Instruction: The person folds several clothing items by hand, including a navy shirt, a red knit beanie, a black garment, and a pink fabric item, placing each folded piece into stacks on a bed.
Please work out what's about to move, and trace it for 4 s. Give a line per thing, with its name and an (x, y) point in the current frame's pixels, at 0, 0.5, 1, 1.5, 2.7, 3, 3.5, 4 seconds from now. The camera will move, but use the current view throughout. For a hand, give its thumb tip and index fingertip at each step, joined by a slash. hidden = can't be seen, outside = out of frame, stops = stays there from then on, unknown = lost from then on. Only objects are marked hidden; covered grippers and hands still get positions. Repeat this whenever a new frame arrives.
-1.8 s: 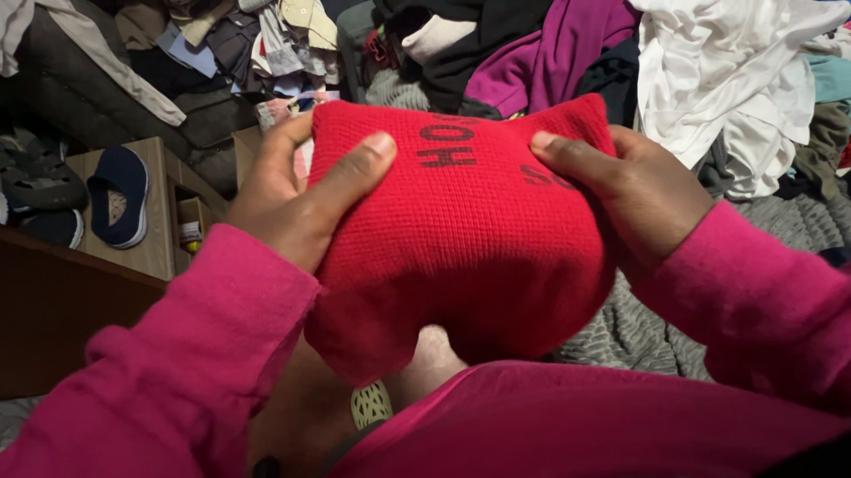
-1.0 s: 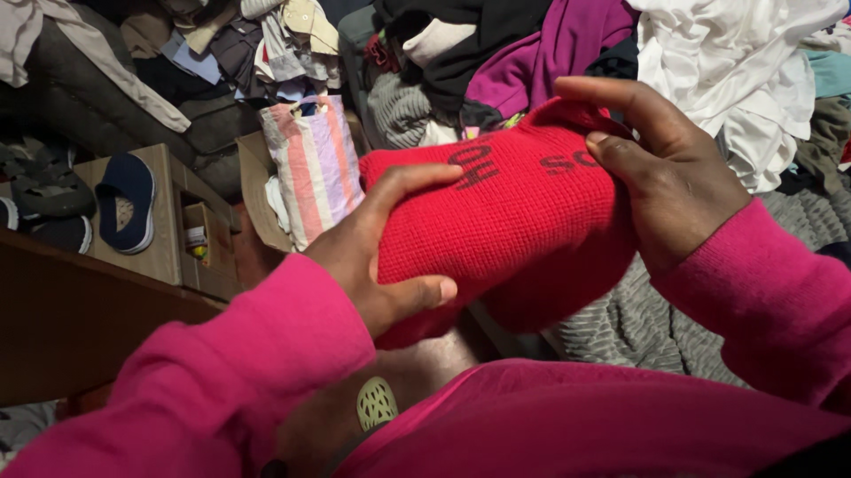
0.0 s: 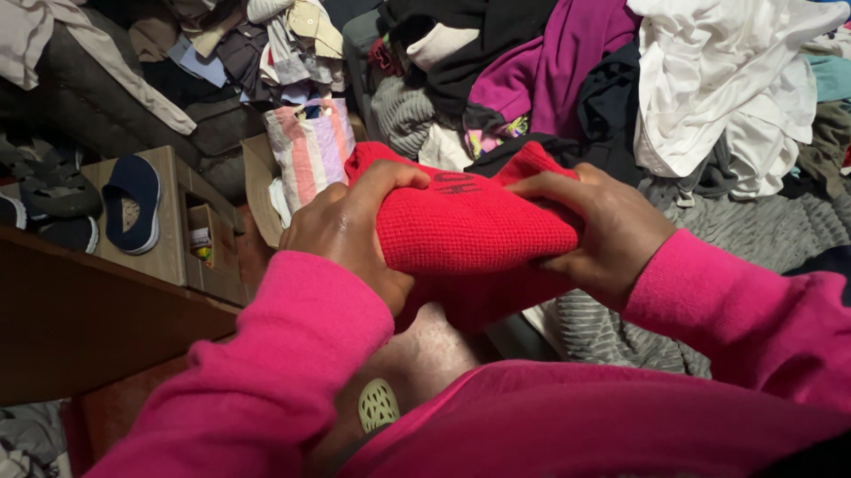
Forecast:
red knit garment: (468, 228) (467, 239) (472, 236) (472, 231) (471, 229) (482, 213) (481, 203) (473, 207)
left hand: (397, 282)/(418, 177) (410, 288)/(407, 203) (402, 285)/(400, 201) (384, 287)/(410, 186) (407, 193)/(396, 177) (374, 149)/(376, 170) (345, 125)/(377, 133) (328, 143)/(323, 120)
right hand: (534, 266)/(512, 192) (529, 266)/(524, 210) (542, 254)/(517, 208) (558, 238)/(530, 195) (557, 177)/(540, 168) (615, 102)/(569, 125) (652, 91)/(601, 117) (630, 143)/(600, 83)

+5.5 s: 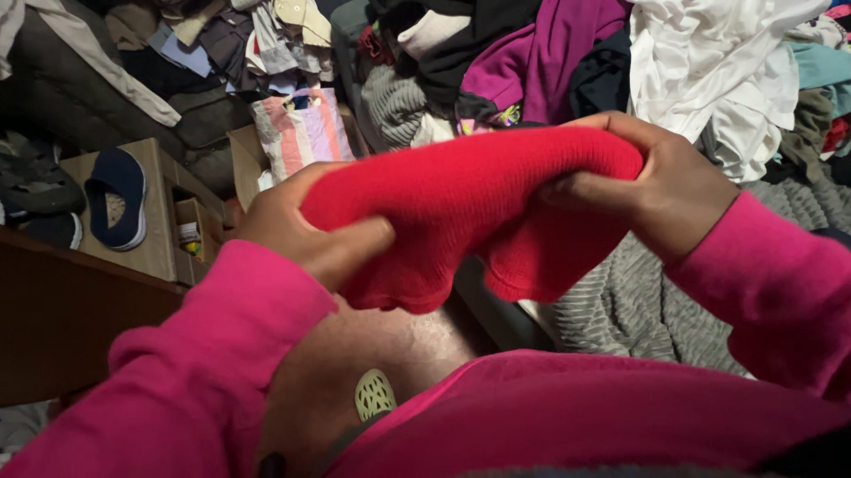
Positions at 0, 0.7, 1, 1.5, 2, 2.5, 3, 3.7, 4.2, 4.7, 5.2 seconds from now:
red knit garment: (472, 206) (480, 220) (510, 208) (607, 258) (706, 380) (830, 403) outside outside (841, 384) outside outside
left hand: (389, 224)/(372, 176) (392, 166)/(401, 172) (407, 134)/(415, 127) (563, 185)/(557, 197) (730, 270)/(684, 278) (815, 237)/(788, 270) outside/(848, 359) (830, 311)/(798, 312) (788, 304)/(770, 306) (782, 322)/(765, 326) (693, 326)/(700, 322)
right hand: (557, 193)/(547, 150) (603, 156)/(559, 181) (620, 224)/(599, 217) (744, 276)/(703, 262) outside/(772, 401) outside outside outside (819, 450)/(808, 448) (841, 378)/(820, 377) (710, 336)/(690, 342)

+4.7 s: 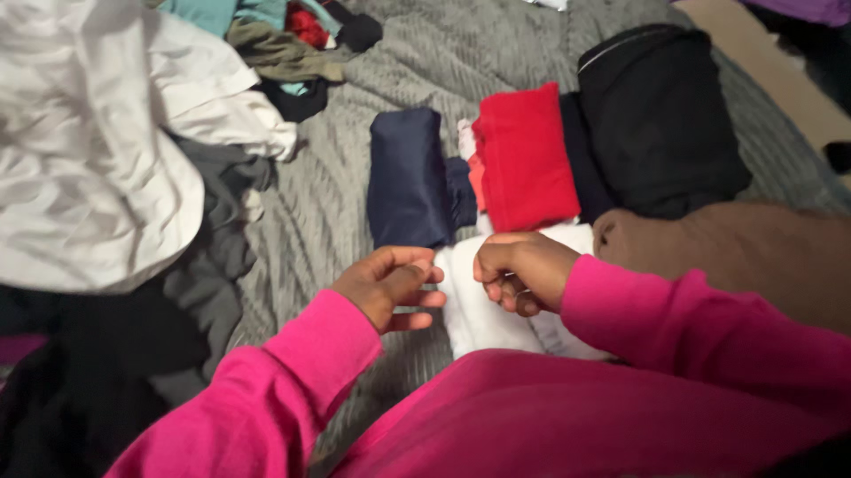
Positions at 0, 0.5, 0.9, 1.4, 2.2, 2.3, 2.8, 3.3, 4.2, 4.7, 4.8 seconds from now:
left hand: (421, 266)/(428, 259) (331, 449)/(344, 412) outside/(230, 470) outside/(92, 456) (18, 316)/outside (35, 316)/(32, 259) (3, 336)/(27, 292) outside outside outside outside
right hand: (488, 265)/(482, 274) (355, 430)/(363, 429) outside outside/(134, 467) (51, 396)/(78, 393) (52, 394)/(77, 391) (42, 384)/(74, 380) outside/(50, 357) outside/(58, 305) outside outside

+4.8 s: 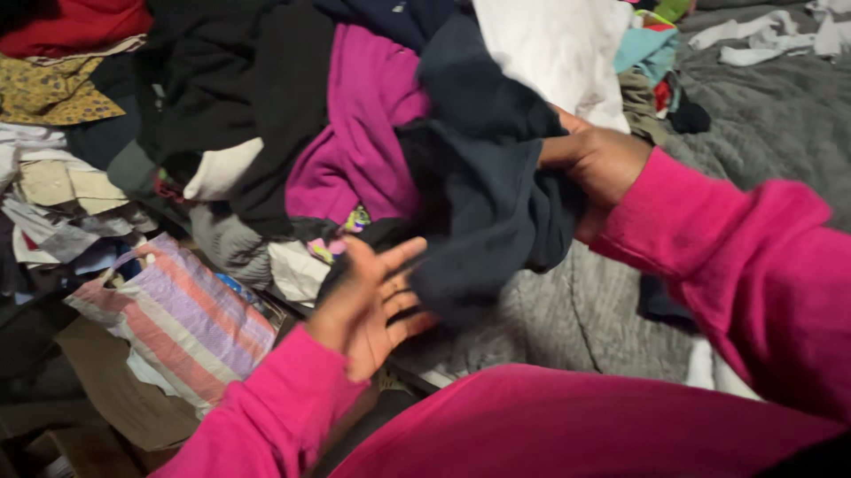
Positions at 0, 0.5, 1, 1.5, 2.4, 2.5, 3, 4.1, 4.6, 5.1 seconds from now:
navy shirt with white print: (492, 186) (399, 231) (473, 292) (428, 280) (485, 278) (497, 280) (539, 285) (493, 254) (447, 253) (424, 272)
large white garment: (558, 56) (558, 56) (558, 56) (558, 56) (558, 56) (558, 56) (765, 154) (581, 35) (497, 74) (497, 74)
coral garment with gray lining: hidden (602, 332) (602, 332) (602, 332) (602, 332) (602, 332) (631, 347) (427, 107) (360, 67) (360, 67)
left hand: (354, 239)/(423, 239) (390, 266)/(404, 235) (431, 394)/(464, 353) (345, 284)/(342, 271) (433, 260)/(437, 256) (440, 264)/(440, 259) (488, 249)/(474, 243) (434, 287)/(443, 270) (401, 309)/(432, 295) (412, 356)/(432, 286)
right hand: (519, 156)/(486, 111) (495, 319)/(456, 290) (495, 218)/(473, 207) (570, 256)/(574, 260) (662, 267)/(646, 299) (655, 276)/(659, 324) (659, 335)/(670, 358) (536, 131)/(521, 111) (521, 205)/(523, 212) (463, 221)/(438, 215)

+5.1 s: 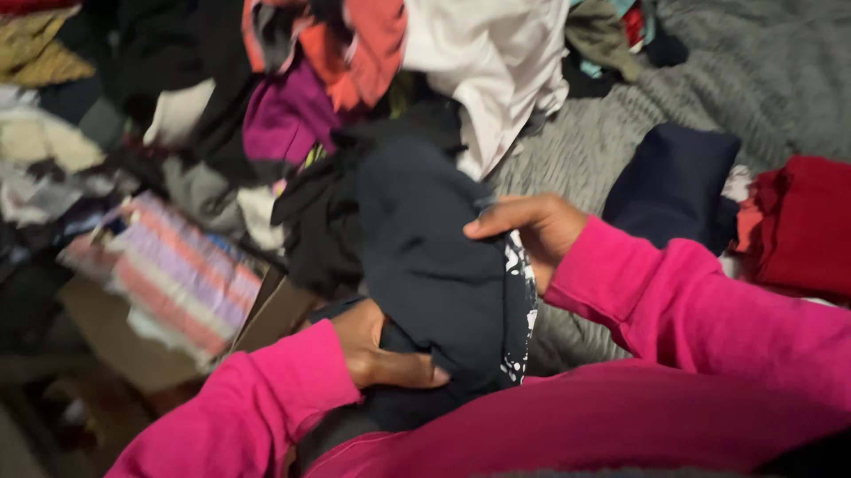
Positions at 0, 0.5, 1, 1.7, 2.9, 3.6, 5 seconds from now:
navy shirt with white print: (432, 279) (345, 269) (322, 283) (314, 340) (283, 266) (336, 343) (281, 348)
left hand: (428, 373)/(443, 294) (281, 297)/(271, 247) (251, 323)/(161, 274) (279, 327)/(267, 318) (96, 325)/(74, 329) (217, 433)/(205, 405) (44, 420)/(42, 421)
right hand: (470, 227)/(444, 220) (385, 246)/(356, 248) (356, 257)/(352, 224) (326, 290)/(348, 243) (399, 87)/(410, 92) (491, 242)/(475, 229) (466, 212)/(452, 179)

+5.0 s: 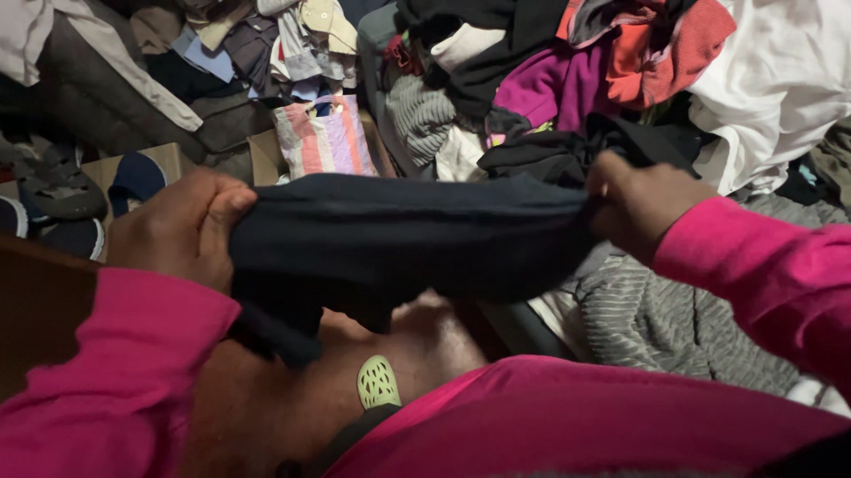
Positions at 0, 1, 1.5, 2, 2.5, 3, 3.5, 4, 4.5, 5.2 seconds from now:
navy shirt with white print: (406, 246) (475, 276) (461, 250) (432, 219) (454, 247) (482, 250) (459, 273) (442, 297) (440, 286) (431, 278)
left hand: (248, 189)/(240, 192) (440, 265)/(472, 251) (436, 202)/(431, 168) (434, 176)/(419, 145) (460, 221)/(428, 212) (454, 282)/(440, 265) (457, 278)/(440, 251) (423, 333)/(394, 289) (329, 285)/(352, 250) (277, 231)/(285, 209)
right hand: (601, 226)/(602, 192) (506, 188)/(481, 162) (483, 184)/(472, 127) (445, 217)/(447, 155) (514, 214)/(498, 174) (552, 170)/(536, 168) (506, 244)/(491, 228) (478, 294)/(495, 251) (500, 239)/(507, 261) (492, 282)/(466, 284)

